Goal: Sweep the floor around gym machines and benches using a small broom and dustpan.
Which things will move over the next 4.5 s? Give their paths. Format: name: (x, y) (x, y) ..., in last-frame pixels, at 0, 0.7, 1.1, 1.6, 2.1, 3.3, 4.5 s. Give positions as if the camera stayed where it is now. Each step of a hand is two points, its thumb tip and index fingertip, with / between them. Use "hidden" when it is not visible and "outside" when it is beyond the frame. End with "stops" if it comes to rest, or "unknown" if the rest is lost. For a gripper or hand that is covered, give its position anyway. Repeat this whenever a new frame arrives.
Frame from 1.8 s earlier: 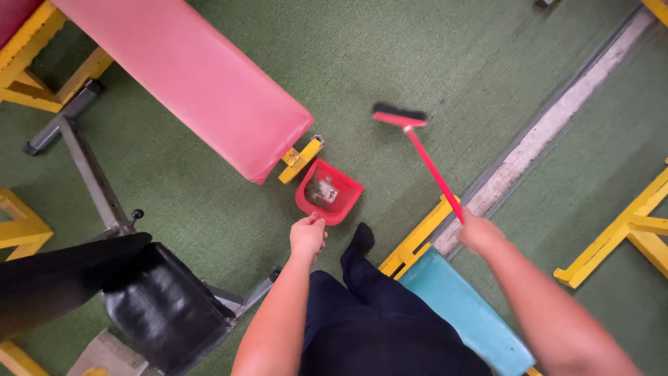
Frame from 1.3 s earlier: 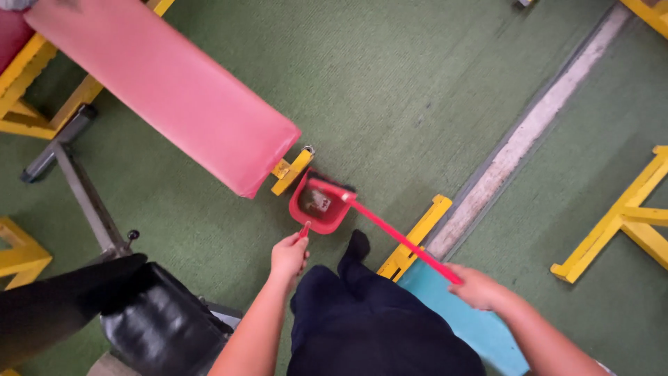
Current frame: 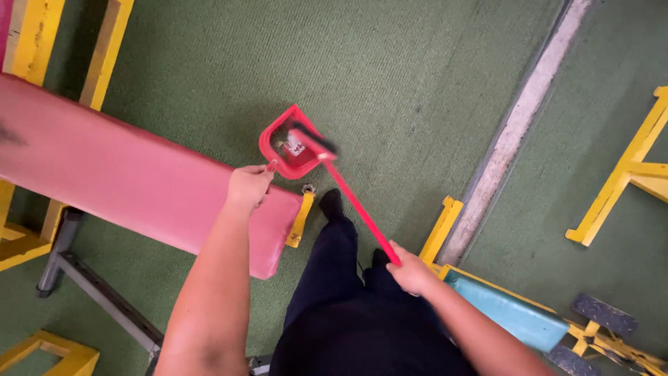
red long-handled dustpan: (292, 145) (285, 145) (285, 144) (301, 144) (448, 115) (513, 113) outside
small red broom with black bristles: (349, 194) (360, 198) (424, 166) (372, 195) (556, 190) (531, 181) (559, 66)
left hand: (270, 171)/(272, 170) (261, 181)/(260, 176) (251, 181)/(252, 175) (269, 170)/(270, 166) (399, 138)/(397, 132) (486, 116)/(479, 116) outside
right hand: (391, 267)/(395, 239) (399, 265)/(400, 250) (459, 237)/(456, 221) (420, 260)/(414, 240) (543, 265)/(548, 258) (553, 261)/(539, 246) (545, 134)/(553, 127)

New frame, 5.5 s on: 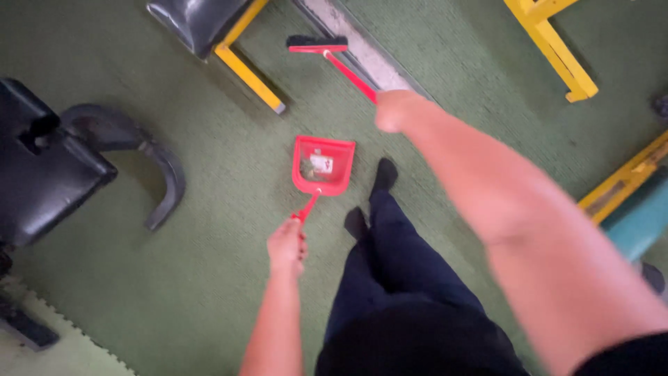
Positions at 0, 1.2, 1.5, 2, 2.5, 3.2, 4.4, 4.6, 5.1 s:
red long-handled dustpan: (322, 167) (346, 144) (414, 76) outside outside outside (622, 45) (630, 45) (614, 40)
small red broom with black bristles: (345, 71) (420, 146) (555, 120) (637, 167) (518, 25) (501, 33) (627, 194) (565, 160) (645, 181)
left hand: (297, 219)/(300, 219) (288, 182)/(289, 181) (343, 91)/(340, 89) outside outside outside (587, 45)/(576, 44) (598, 44)/(586, 45) (571, 15)/(562, 16)
right hand: (390, 127)/(388, 117) (481, 197)/(472, 184) (605, 212)/(609, 200) (607, 203)/(609, 212) (516, 103)/(517, 99) (482, 97)/(490, 101) (604, 198)/(596, 206) (533, 175)/(541, 180) (626, 212)/(621, 215)

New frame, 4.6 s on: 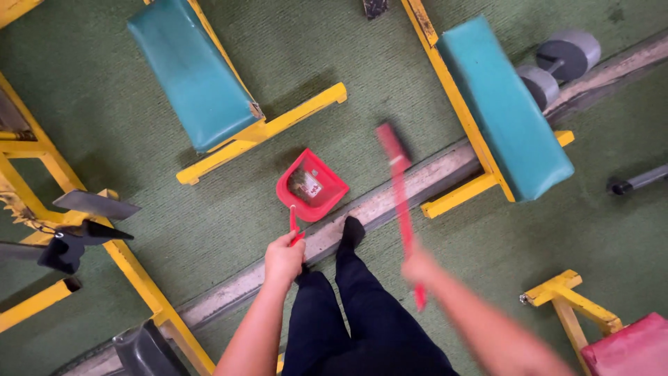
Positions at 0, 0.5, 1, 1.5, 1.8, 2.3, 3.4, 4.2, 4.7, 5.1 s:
red long-handled dustpan: (310, 187) (302, 198) (214, 256) (173, 291) (145, 315) (127, 332) (56, 316) (57, 320) (91, 354) outside
small red broom with black bristles: (402, 206) (446, 181) (373, 160) (257, 288) (322, 224) (215, 313) (159, 244) (159, 254) (94, 271) (161, 314)
left hand: (302, 239)/(300, 230) (272, 257)/(271, 246) (175, 340)/(179, 327) (154, 355)/(158, 342) outside outside/(134, 375) (70, 351)/(79, 343) (74, 354)/(82, 346) outside outside
right hand: (407, 260)/(415, 235) (470, 233)/(473, 215) (380, 193)/(387, 197) (290, 324)/(285, 299) (348, 249)/(351, 245) (241, 341)/(238, 318) (198, 263)/(190, 242) (194, 264)/(186, 243) (120, 272)/(113, 251) (192, 313)/(179, 295)

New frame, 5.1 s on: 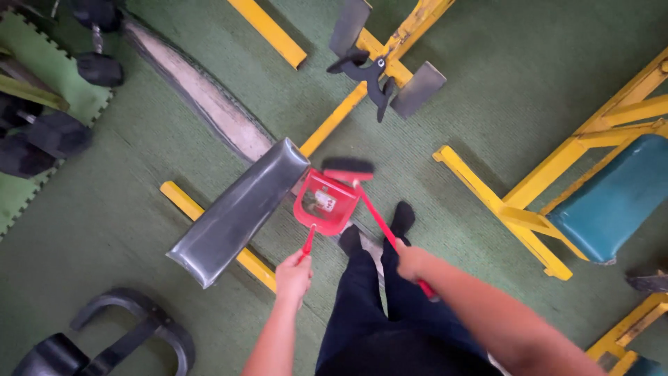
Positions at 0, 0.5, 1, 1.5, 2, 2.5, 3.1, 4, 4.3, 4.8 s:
red long-handled dustpan: (326, 205) (323, 206) (375, 188) (563, 103) (605, 27) outside outside outside outside outside
small red broom with black bristles: (377, 217) (373, 218) (485, 246) (626, 179) (624, 163) (550, 126) (564, 131) (530, 77) (595, 81) (548, 92)
left hand: (308, 256)/(305, 248) (310, 252)/(309, 244) (315, 249)/(314, 235) (468, 138)/(463, 129) (553, 39)/(546, 36) (531, 9)/(526, 6) outside outside outside outside
right hand: (407, 261)/(403, 231) (390, 259)/(392, 229) (517, 305)/(514, 269) (629, 228)/(626, 217) (625, 193)/(620, 193) (518, 142)/(519, 144) (532, 143)/(527, 148) (511, 104)/(517, 104) (593, 115)/(588, 119) (524, 118)/(530, 118)

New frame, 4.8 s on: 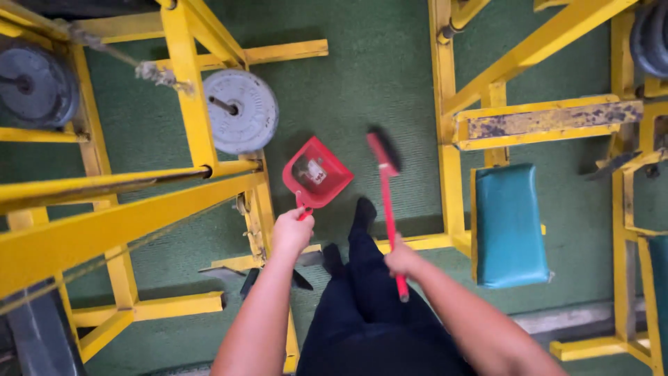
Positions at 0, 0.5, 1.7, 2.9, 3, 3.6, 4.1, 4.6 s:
red long-handled dustpan: (316, 174) (316, 160) (300, 183) (286, 184) (287, 186) (292, 215) (329, 260) (336, 273)
small red broom with black bristles: (389, 208) (421, 132) (376, 218) (369, 148) (362, 118) (367, 155) (334, 116) (382, 191)
left hand: (309, 216)/(306, 207) (306, 202)/(303, 195) (299, 235)/(295, 225) (320, 212)/(315, 211) (321, 213)/(313, 212) (355, 266)/(348, 263) (398, 317)/(391, 314) (374, 310)/(370, 304)
right hand: (394, 256)/(398, 235) (428, 182)/(436, 155) (406, 259)/(402, 230) (427, 142)/(402, 127) (421, 115)/(396, 99) (431, 149)/(403, 136) (371, 136)/(367, 129) (428, 172)/(398, 172)

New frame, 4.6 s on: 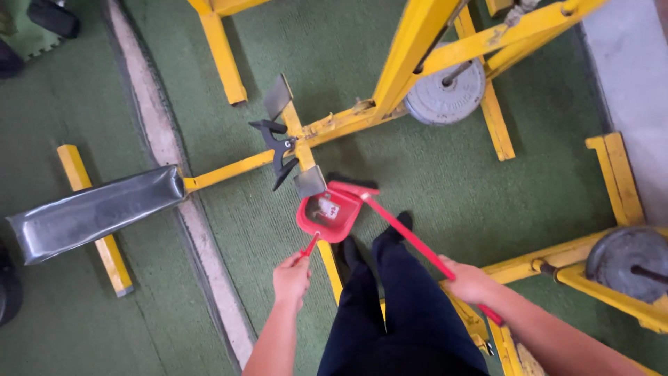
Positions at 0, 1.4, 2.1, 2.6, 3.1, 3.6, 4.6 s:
small red broom with black bristles: (412, 239) (447, 225) (419, 231) (387, 256) (402, 220) (441, 193) (387, 250)
left hand: (306, 258)/(304, 253) (308, 270)/(307, 258) (318, 266)/(317, 255) (317, 265)/(317, 255) (321, 260)/(320, 250) (322, 257)/(320, 249) (325, 263)/(324, 252)
right hand: (446, 279)/(436, 251) (483, 270)/(482, 245) (447, 281)/(447, 252) (416, 297)/(413, 270) (416, 272)/(422, 248) (451, 239)/(454, 217) (403, 298)/(407, 279)

